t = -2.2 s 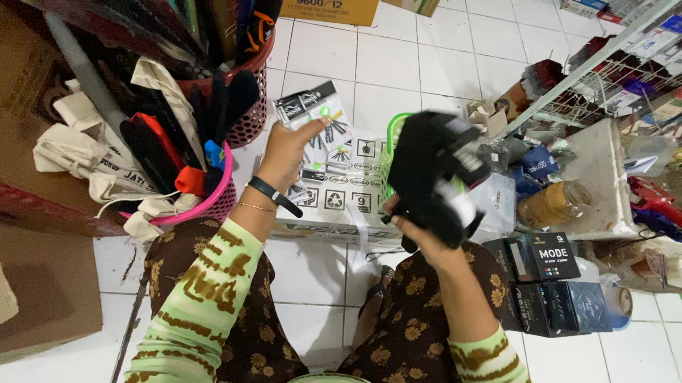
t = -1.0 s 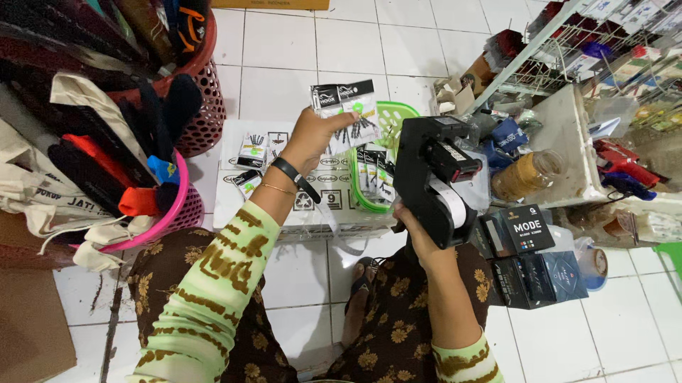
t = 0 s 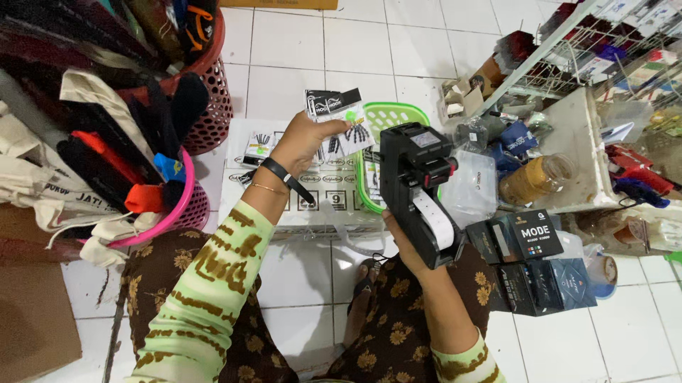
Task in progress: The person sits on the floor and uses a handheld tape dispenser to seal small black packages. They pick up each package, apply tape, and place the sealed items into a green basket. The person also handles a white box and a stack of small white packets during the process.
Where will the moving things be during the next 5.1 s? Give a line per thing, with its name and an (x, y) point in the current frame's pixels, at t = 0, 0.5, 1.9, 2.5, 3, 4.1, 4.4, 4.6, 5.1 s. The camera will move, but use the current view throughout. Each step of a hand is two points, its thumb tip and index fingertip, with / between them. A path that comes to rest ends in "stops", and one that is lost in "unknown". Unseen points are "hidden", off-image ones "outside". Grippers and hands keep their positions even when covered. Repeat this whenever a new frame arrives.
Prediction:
black price label gun: (420, 189) (398, 186) (396, 192) (434, 181) (423, 183) (438, 182) (432, 183) (426, 184) (393, 194)
stack of small black-and-white packets: (339, 120) (344, 117) (340, 119) (359, 132) (335, 134) (347, 116) (375, 149) (348, 130) (333, 111)
left hand: (342, 129)/(337, 116) (347, 130)/(341, 118) (349, 131)/(341, 120) (369, 140)/(360, 130) (347, 135)/(337, 128) (362, 120)/(354, 117) (386, 147)/(367, 149) (383, 119)/(351, 125) (345, 123)/(336, 111)
right hand: (384, 204)/(391, 204) (376, 209)/(382, 201) (371, 216)/(378, 207) (393, 199)/(394, 205) (381, 201)/(388, 207) (395, 203)/(406, 200) (390, 200)/(401, 202) (380, 200)/(394, 205) (373, 216)/(376, 213)

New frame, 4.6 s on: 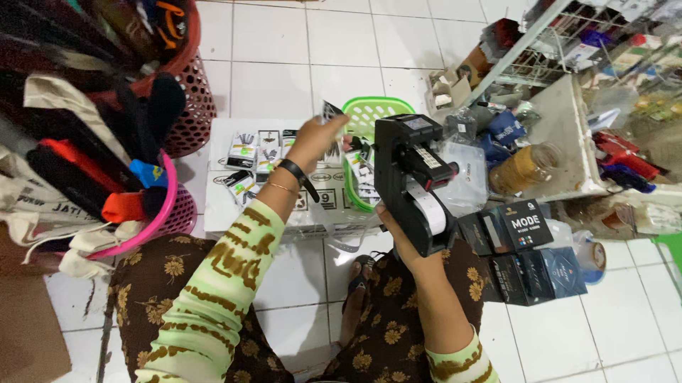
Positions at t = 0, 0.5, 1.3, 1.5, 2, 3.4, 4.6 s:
black price label gun: (415, 181) (382, 192) (424, 177) (418, 178) (423, 179) (456, 174) (426, 185)
stack of small black-and-white packets: (334, 128) (317, 109) (357, 145) (357, 148) (353, 173) (370, 174) (332, 127)
left hand: (368, 115)/(337, 122) (329, 121)/(321, 109) (374, 148)/(358, 144) (374, 144)/(343, 149) (352, 190)/(354, 171) (371, 189)/(370, 176) (342, 129)/(331, 124)
right hand: (369, 199)/(383, 203) (362, 215)/(365, 212) (382, 197)/(392, 194) (375, 193)/(386, 191) (374, 196)/(383, 206) (395, 190)/(408, 194) (380, 208)/(387, 206)

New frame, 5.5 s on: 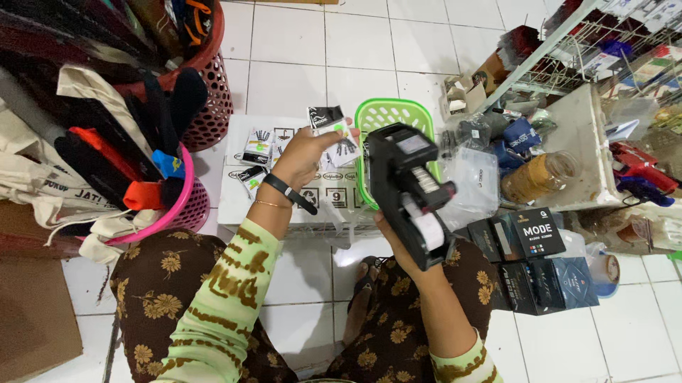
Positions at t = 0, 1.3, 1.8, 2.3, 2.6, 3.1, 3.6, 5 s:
black price label gun: (408, 189) (451, 181) (421, 192) (381, 199) (424, 190) (436, 187) (415, 200) (440, 186)
stack of small black-and-white packets: (332, 133) (374, 153) (328, 128) (329, 121) (338, 126) (369, 152) (330, 122) (375, 152)
left hand: (341, 134)/(346, 124) (379, 155)/(360, 151) (337, 121)/(342, 109) (352, 127)/(337, 121) (368, 119)/(350, 115) (381, 156)/(369, 153) (338, 111)/(336, 101) (397, 150)/(371, 145)
right hand: (372, 214)/(386, 209) (404, 197)/(405, 206) (376, 211)/(392, 199) (364, 229)/(377, 223) (384, 213)/(392, 211) (389, 204)/(394, 210) (379, 209)/(391, 212) (393, 198)/(403, 199)

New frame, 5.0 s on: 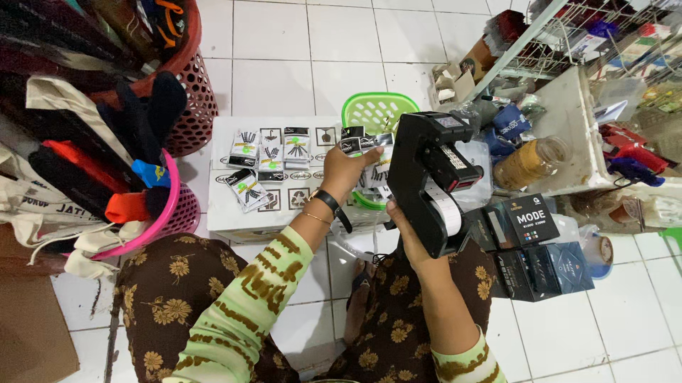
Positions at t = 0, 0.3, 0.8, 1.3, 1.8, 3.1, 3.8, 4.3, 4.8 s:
black price label gun: (429, 180) (429, 178) (412, 191) (378, 196) (446, 180) (388, 195) (460, 178) (451, 179) (440, 176)
stack of small black-and-white packets: (362, 148) (352, 150) (316, 123) (326, 116) (347, 133) (338, 119) (367, 166) (380, 169) (374, 168)
left hand: (384, 145)/(358, 140) (362, 150)/(346, 150) (331, 122)/(314, 116) (348, 114)/(341, 108) (364, 131)/(347, 123) (318, 107)/(357, 101) (366, 148)/(359, 150) (385, 192)/(381, 156) (372, 173)/(379, 158)
right hand: (382, 194)/(393, 195) (381, 198)/(391, 200) (382, 209)/(394, 203) (364, 221)/(378, 215) (395, 198)/(399, 200) (371, 223)/(379, 217) (402, 189)/(397, 202) (405, 194)/(401, 206) (391, 195)/(389, 210)

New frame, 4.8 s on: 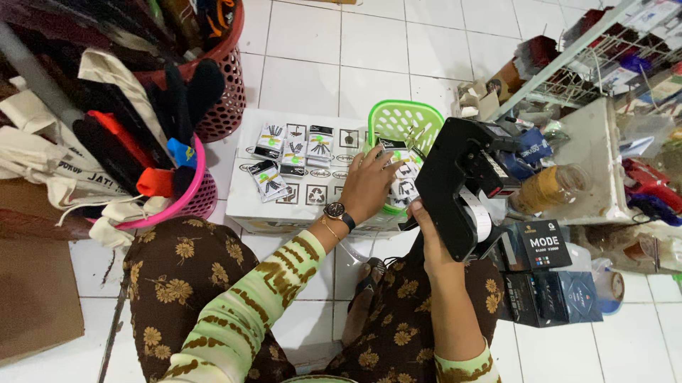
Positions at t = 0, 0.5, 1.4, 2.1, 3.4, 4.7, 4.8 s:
black price label gun: (464, 185) (452, 186) (436, 186) (437, 187) (468, 187) (407, 197) (403, 192)
second stack of small black-and-white packets: (269, 181) (245, 175) (238, 158) (352, 107) (377, 129) (372, 114) (374, 113)
left hand: (394, 177)/(401, 163) (279, 169)/(237, 157) (249, 162)/(236, 159) (353, 105)/(356, 100) (377, 129)/(364, 127) (387, 120)/(372, 111) (389, 122)/(371, 114)
right hand: (413, 198)/(409, 212) (408, 202)/(403, 211) (393, 203)/(394, 209) (397, 199)/(400, 203) (415, 199)/(424, 196) (384, 218)/(396, 217) (384, 220)/(394, 214)

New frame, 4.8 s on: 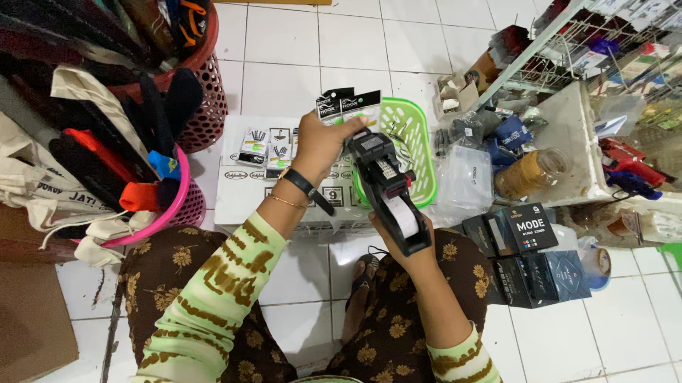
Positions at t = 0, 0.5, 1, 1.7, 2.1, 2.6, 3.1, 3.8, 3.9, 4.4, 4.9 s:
black price label gun: (388, 188) (436, 181) (428, 184) (386, 190) (429, 183) (427, 185) (395, 194) (456, 182) (454, 182) (435, 181) (348, 176)
second stack of small black-and-white packets: (350, 113) (367, 142) (339, 126) (340, 109) (360, 134) (341, 128) (354, 114) (378, 161) (377, 162) (384, 175) (392, 174)
left hand: (367, 120)/(350, 114) (387, 136)/(346, 133) (340, 113)/(347, 104) (361, 99)/(349, 104) (384, 128)/(355, 130) (323, 114)/(330, 119) (339, 100)/(367, 95) (386, 167)/(363, 143) (385, 171)/(356, 125) (382, 195)/(384, 170) (283, 138)/(264, 116)
right hand: (371, 217)/(380, 210) (390, 202)/(398, 203) (389, 184)/(399, 186) (372, 218)/(379, 216) (393, 203)/(409, 189) (387, 195)/(404, 186) (374, 216)/(383, 217) (403, 196)/(401, 205) (404, 197)/(402, 205) (389, 199)/(392, 201) (340, 219)/(345, 215)

